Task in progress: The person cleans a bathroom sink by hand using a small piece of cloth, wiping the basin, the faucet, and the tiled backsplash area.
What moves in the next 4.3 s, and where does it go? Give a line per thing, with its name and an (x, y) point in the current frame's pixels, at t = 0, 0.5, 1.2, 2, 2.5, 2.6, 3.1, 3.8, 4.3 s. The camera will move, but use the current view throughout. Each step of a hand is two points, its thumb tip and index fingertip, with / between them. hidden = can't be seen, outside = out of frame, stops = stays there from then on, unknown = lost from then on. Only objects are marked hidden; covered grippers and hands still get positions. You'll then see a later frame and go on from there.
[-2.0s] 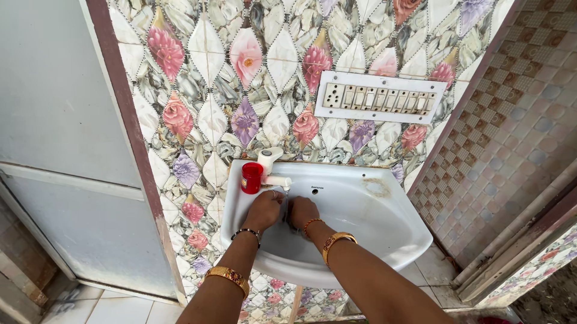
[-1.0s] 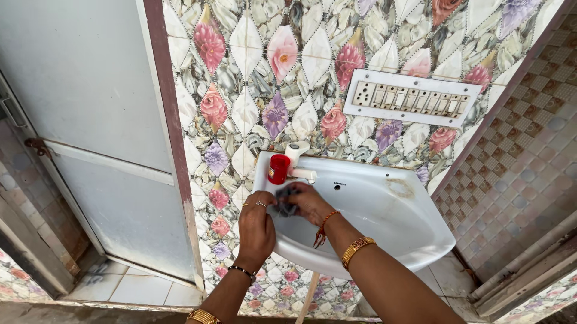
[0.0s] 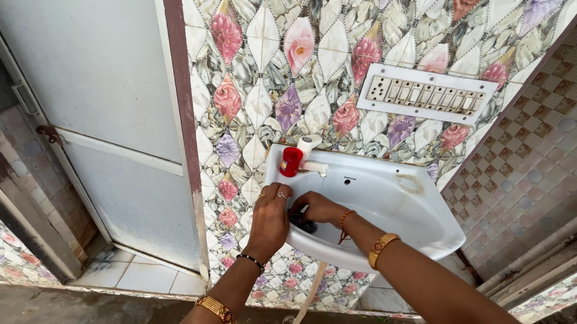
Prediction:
small grey-blue cloth: (303, 221) (346, 207) (408, 187) (399, 219) (392, 225) (379, 236) (318, 203) (359, 239) (319, 205)
left hand: (280, 207)/(290, 195) (320, 209)/(316, 203) (336, 208)/(343, 197) (330, 217)/(339, 207) (327, 210)/(333, 201) (324, 212)/(328, 206) (310, 205)/(316, 201) (334, 194)/(342, 187) (320, 145)/(317, 138)
right hand: (302, 222)/(293, 214) (311, 200)/(306, 199) (425, 213)/(407, 196) (408, 241)/(401, 230) (387, 244)/(386, 236) (378, 247)/(379, 247) (309, 233)/(310, 213) (359, 251)/(356, 247) (319, 202)/(315, 194)

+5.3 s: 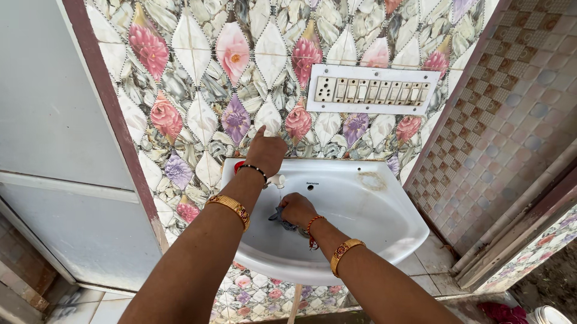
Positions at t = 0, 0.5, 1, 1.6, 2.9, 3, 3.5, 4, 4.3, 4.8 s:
small grey-blue cloth: (283, 219) (278, 244) (314, 248) (372, 254) (392, 244) (396, 241) (380, 249) (353, 244) (328, 224) (379, 223)
left hand: (272, 152)/(275, 155) (269, 198)/(285, 196) (265, 235)/(275, 229) (265, 234)/(275, 231) (350, 263)/(333, 268) (351, 262)/(333, 269) (360, 268)/(326, 280) (296, 250)/(285, 256) (294, 254)/(284, 260) (313, 258)/(300, 262)
right hand: (282, 217)/(281, 212) (274, 237)/(266, 235) (367, 259)/(367, 260) (377, 267)/(366, 254) (399, 236)/(387, 237) (403, 235)/(392, 234) (384, 246)/(377, 241) (355, 262)/(344, 250) (326, 251)/(325, 229) (387, 224)/(372, 226)

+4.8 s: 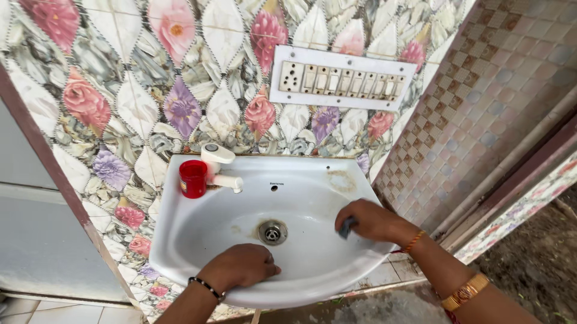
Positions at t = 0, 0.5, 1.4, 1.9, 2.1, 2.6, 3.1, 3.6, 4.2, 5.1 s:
small grey-blue cloth: (347, 226) (339, 168) (334, 195) (323, 208) (325, 218) (313, 219) (358, 190) (315, 161) (334, 158) (353, 186)
left hand: (275, 270)/(262, 273) (276, 269)/(262, 270) (298, 215)/(304, 187) (293, 203)/(302, 179) (292, 204)/(302, 180) (292, 205)/(301, 182) (288, 203)/(300, 178) (288, 205)/(298, 178) (284, 208)/(291, 174) (288, 203)/(292, 173)
right hand: (355, 227)/(340, 230) (321, 190)/(338, 166) (337, 226)/(333, 197) (329, 210)/(322, 207) (328, 215)/(326, 215) (318, 216)/(315, 217) (367, 200)/(358, 187) (301, 176)/(317, 155) (337, 162)/(337, 160) (356, 190)/(356, 185)

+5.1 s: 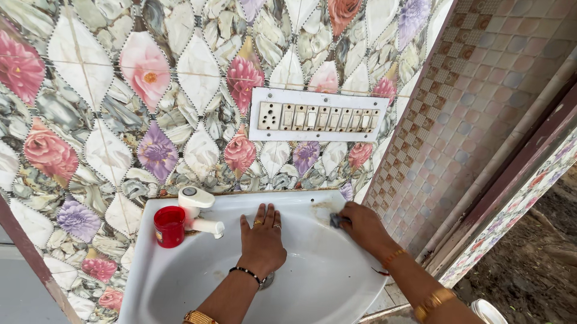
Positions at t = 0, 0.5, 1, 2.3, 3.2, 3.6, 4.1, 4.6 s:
small grey-blue cloth: (338, 221) (333, 232) (331, 228) (347, 234) (332, 211) (343, 235) (328, 218) (325, 203)
left hand: (273, 246)/(275, 212) (275, 249)/(276, 215) (278, 252)/(277, 216) (279, 255)/(281, 217) (285, 257)/(289, 218) (286, 258)/(288, 218) (284, 258)/(287, 219) (287, 254)/(289, 214)
right hand: (341, 224)/(341, 219) (338, 239)/(335, 231) (334, 231)/(334, 224) (350, 237)/(346, 230) (335, 214)/(338, 209) (349, 240)/(352, 236) (333, 219)/(336, 217) (333, 201)/(334, 200)

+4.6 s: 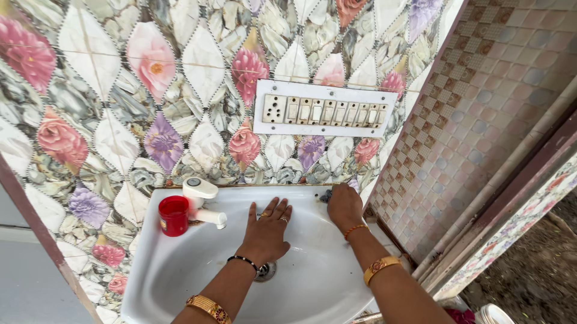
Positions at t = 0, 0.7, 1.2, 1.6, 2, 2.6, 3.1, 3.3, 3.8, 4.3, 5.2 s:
small grey-blue cloth: (326, 196) (321, 199) (325, 192) (327, 196) (320, 201) (318, 212) (311, 217) (331, 221) (327, 228) (340, 240) (350, 211)
right hand: (335, 194)/(335, 193) (321, 201)/(328, 198) (322, 198)/(333, 197) (325, 197)/(334, 197) (317, 204)/(329, 202) (317, 217)/(327, 211) (311, 226)/(319, 213) (332, 229)/(338, 219) (323, 239)/(332, 220) (340, 259)/(352, 221) (344, 226)/(352, 198)

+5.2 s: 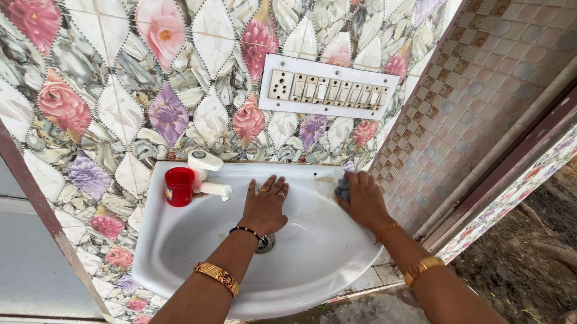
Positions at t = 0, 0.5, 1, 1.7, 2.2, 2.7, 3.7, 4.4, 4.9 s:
small grey-blue cloth: (343, 189) (335, 185) (350, 208) (336, 201) (329, 202) (317, 178) (329, 182) (325, 222) (299, 239)
left hand: (281, 219)/(285, 185) (285, 220)/(287, 186) (285, 221)/(286, 187) (285, 220)/(285, 186) (284, 220)/(286, 186) (283, 220)/(283, 186) (283, 218)/(284, 184) (274, 217)/(281, 186) (268, 208)/(283, 189)
right hand: (336, 203)/(346, 176) (338, 187)/(338, 184) (353, 208)/(351, 202) (336, 207)/(338, 200) (334, 209)/(332, 201) (316, 181)/(318, 172) (328, 183)/(334, 183) (328, 224)/(327, 220) (308, 239)/(298, 234)

